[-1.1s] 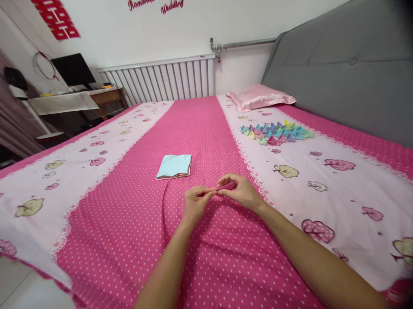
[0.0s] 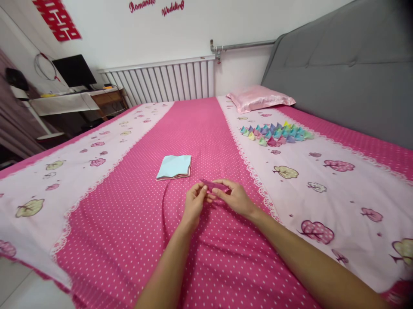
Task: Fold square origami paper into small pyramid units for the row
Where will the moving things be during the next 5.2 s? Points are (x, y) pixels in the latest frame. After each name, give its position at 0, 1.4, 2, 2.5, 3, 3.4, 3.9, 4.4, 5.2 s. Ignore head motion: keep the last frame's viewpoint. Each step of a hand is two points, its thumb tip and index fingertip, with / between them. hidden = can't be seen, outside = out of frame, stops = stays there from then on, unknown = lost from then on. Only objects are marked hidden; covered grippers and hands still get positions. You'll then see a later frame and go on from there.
magenta origami paper: (214, 186) (212, 192) (214, 192) (219, 189) (218, 192) (215, 190) (212, 187) (216, 193) (220, 193)
left hand: (210, 187)/(210, 188) (208, 186)/(209, 188) (210, 187)/(211, 186) (223, 194)/(220, 186) unknown
right hand: (215, 190)/(210, 185) (214, 192)/(206, 188) (214, 192)/(208, 186) (218, 192)/(215, 184) (222, 190)/(212, 182) (216, 194)/(208, 184) (215, 188)/(210, 175) (217, 187)/(215, 185) (221, 183)/(220, 176)

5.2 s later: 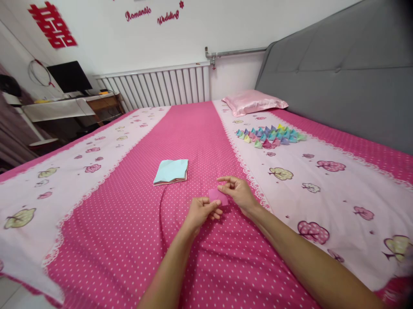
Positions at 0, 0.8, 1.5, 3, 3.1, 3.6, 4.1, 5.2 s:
left hand: (222, 201)/(220, 208) (218, 197)/(218, 202) (218, 197)/(217, 201) (211, 196)/(217, 192) (212, 197)/(218, 191) (215, 195)/(218, 194) (213, 195)/(214, 200) (212, 197)/(211, 197)
right hand: (218, 187)/(217, 180) (221, 180)/(218, 180) (216, 190)/(214, 190) (214, 194)/(210, 191) (214, 193)/(210, 190) (215, 190)/(216, 190) (214, 191)/(220, 189) (217, 188)/(218, 190)

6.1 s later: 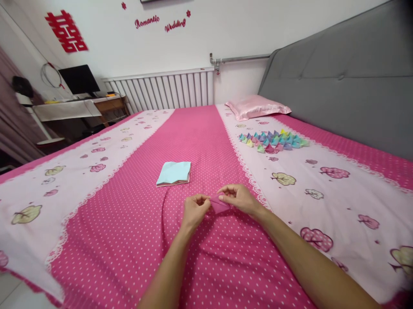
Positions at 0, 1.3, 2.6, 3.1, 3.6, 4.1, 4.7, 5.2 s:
magenta origami paper: (219, 205) (215, 193) (213, 194) stops
left hand: (210, 201)/(213, 203) (217, 198)/(213, 192) (214, 195)/(210, 194) (214, 195)/(212, 188) (214, 195)/(213, 191) (216, 197)/(216, 196) stops

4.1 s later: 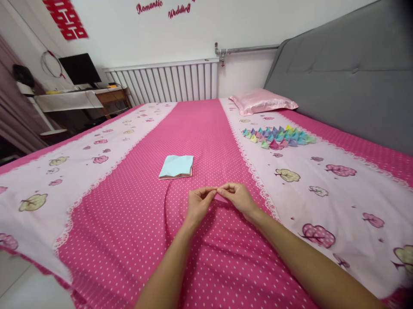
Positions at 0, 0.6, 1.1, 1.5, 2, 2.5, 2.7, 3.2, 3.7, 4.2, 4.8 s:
left hand: (219, 191)/(219, 189) (216, 188)/(214, 188) (215, 190)/(216, 190) (217, 191)/(218, 192) (219, 191)/(219, 194) (216, 188)/(218, 186) (216, 188)/(217, 190) (219, 190)/(220, 193) (222, 195)/(219, 188) (223, 196)/(223, 188) (222, 193)/(221, 181)
right hand: (218, 190)/(217, 191) (218, 188)/(220, 190) (219, 189)/(216, 188) (219, 189)/(218, 191) (221, 186)/(218, 191) (225, 180)/(222, 182) (225, 180)/(222, 182) (222, 185)/(220, 183) (221, 190)/(217, 186) (222, 193)/(214, 187) (225, 191)/(214, 186)

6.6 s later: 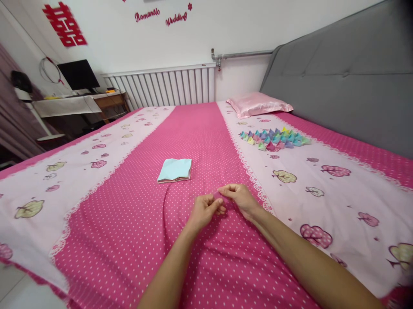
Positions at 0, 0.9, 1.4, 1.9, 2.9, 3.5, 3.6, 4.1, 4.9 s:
left hand: (225, 199)/(224, 206) (223, 197)/(219, 203) (221, 196)/(221, 198) (216, 192)/(215, 193) (214, 195)/(215, 195) (215, 197)/(217, 196) (215, 197)/(217, 197) (213, 197)/(216, 197) (204, 198)/(209, 197)
right hand: (219, 189)/(220, 195) (218, 191)/(218, 189) (220, 188)/(218, 189) (218, 191)/(216, 188) (217, 198)/(215, 196) (219, 195)/(217, 196) (219, 195)/(217, 197) (219, 194)/(218, 197) (224, 194)/(220, 194)

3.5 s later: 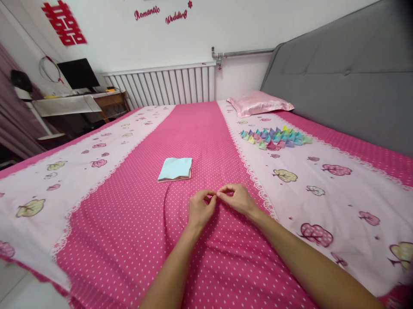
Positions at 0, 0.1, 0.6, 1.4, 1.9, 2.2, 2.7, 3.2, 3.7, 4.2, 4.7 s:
left hand: (216, 196)/(217, 195) (216, 196)/(218, 196) (213, 196)/(216, 196) (204, 197)/(210, 196) (206, 197)/(212, 196) (209, 200)/(212, 197) (214, 199)/(216, 199) (214, 198)/(216, 198) (213, 199)/(214, 197) stops

